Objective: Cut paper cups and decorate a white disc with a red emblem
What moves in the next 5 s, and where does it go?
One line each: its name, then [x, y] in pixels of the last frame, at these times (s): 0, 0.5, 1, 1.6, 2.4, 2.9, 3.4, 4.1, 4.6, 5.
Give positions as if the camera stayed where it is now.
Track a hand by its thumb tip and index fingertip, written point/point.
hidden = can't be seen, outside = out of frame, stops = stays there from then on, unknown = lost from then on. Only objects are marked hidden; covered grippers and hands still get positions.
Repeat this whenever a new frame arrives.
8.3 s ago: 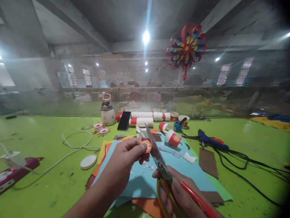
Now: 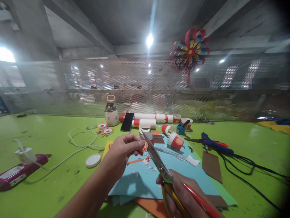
red and yellow scissors: [165, 174] [165, 171] [164, 168] [165, 178] [170, 171] [169, 173] [173, 160] [169, 163] stops
round red and gold emblem: [144, 146] [143, 146] [144, 146] [141, 140] [150, 145] [150, 145] [141, 136] [149, 142] [151, 144] [151, 145]
left hand: [148, 143]/[141, 148] [147, 143]/[140, 148] [148, 144]/[142, 148] [143, 140]/[141, 137] [152, 145]/[147, 147] [153, 145]/[149, 142] [142, 132]/[139, 135] [149, 139]/[148, 144] [151, 141]/[148, 148] [150, 141]/[147, 147]

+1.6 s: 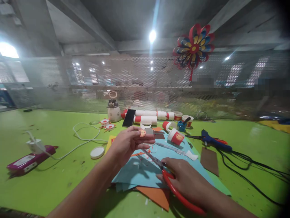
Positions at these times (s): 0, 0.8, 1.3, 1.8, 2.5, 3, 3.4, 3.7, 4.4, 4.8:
red and yellow scissors: [164, 168] [169, 163] [168, 164] [173, 153] [168, 155] stops
round red and gold emblem: [142, 133] [151, 139] [151, 138] [142, 130] [151, 136] [152, 137] [152, 137] [152, 138] [150, 136] [150, 136]
left hand: [145, 134]/[143, 131] [153, 138]/[149, 140] [154, 139]/[151, 136] [144, 126]/[141, 129] [150, 133]/[149, 137] [152, 134]/[149, 141] [151, 134]/[149, 140] [151, 134]/[148, 140] [149, 133]/[146, 140] [148, 132]/[146, 139]
right hand: [160, 174]/[164, 175] [170, 165]/[166, 161] [169, 168]/[168, 165] [172, 162]/[165, 152] [170, 162]/[159, 162] [170, 168]/[157, 163] [171, 168]/[158, 164] [170, 165]/[158, 165] [176, 156]/[161, 162] [164, 160]/[162, 164]

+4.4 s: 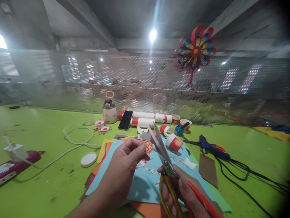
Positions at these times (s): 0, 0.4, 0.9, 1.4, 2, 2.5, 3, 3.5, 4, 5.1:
red and yellow scissors: [169, 169] [168, 170] [168, 172] [170, 178] [179, 191] stops
round red and gold emblem: [148, 147] [148, 147] [119, 127] [133, 145] [148, 165] [152, 180] [152, 174] [153, 169] [160, 154] [153, 172]
white paper disc: [89, 159] [89, 159] [89, 159] [89, 159] [89, 159] [89, 159] [89, 159] [85, 153] [135, 158] [152, 173]
left hand: [147, 144]/[144, 151] [146, 143]/[143, 150] [121, 129]/[119, 125] [118, 154]/[117, 151] [154, 170]/[151, 160] [154, 174]/[150, 186] [102, 149]/[103, 143] [90, 157]/[93, 142] [136, 166]/[138, 152] [157, 185]/[154, 152]
right hand: [176, 174]/[159, 176] [162, 176]/[160, 178] [171, 177]/[167, 169] [168, 176]/[166, 167] [148, 163]/[152, 169] [153, 177]/[159, 184] [150, 175]/[156, 175] [152, 164]/[152, 164] [160, 151]/[157, 147] [159, 160]/[155, 159]

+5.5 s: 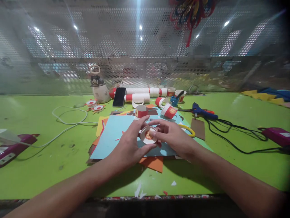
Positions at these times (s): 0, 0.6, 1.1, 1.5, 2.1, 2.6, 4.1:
round red and gold emblem: [150, 135] [150, 137] [148, 139] [148, 140] [147, 142] [146, 140] [149, 141]
white paper disc: [149, 136] [149, 137] [148, 140] [146, 141] [146, 142] [145, 141] [145, 139]
left hand: [154, 145]/[150, 118] [147, 139]/[147, 124] [151, 139]/[151, 132] [150, 141]/[153, 134] [154, 142]/[152, 138] [148, 147]/[153, 140] [149, 148]/[154, 135]
right hand: [148, 133]/[146, 127] [149, 136]/[147, 126] [147, 136]/[146, 127] [150, 142]/[145, 128] [148, 142]/[144, 129] [151, 137]/[146, 128] [151, 140]/[150, 140]

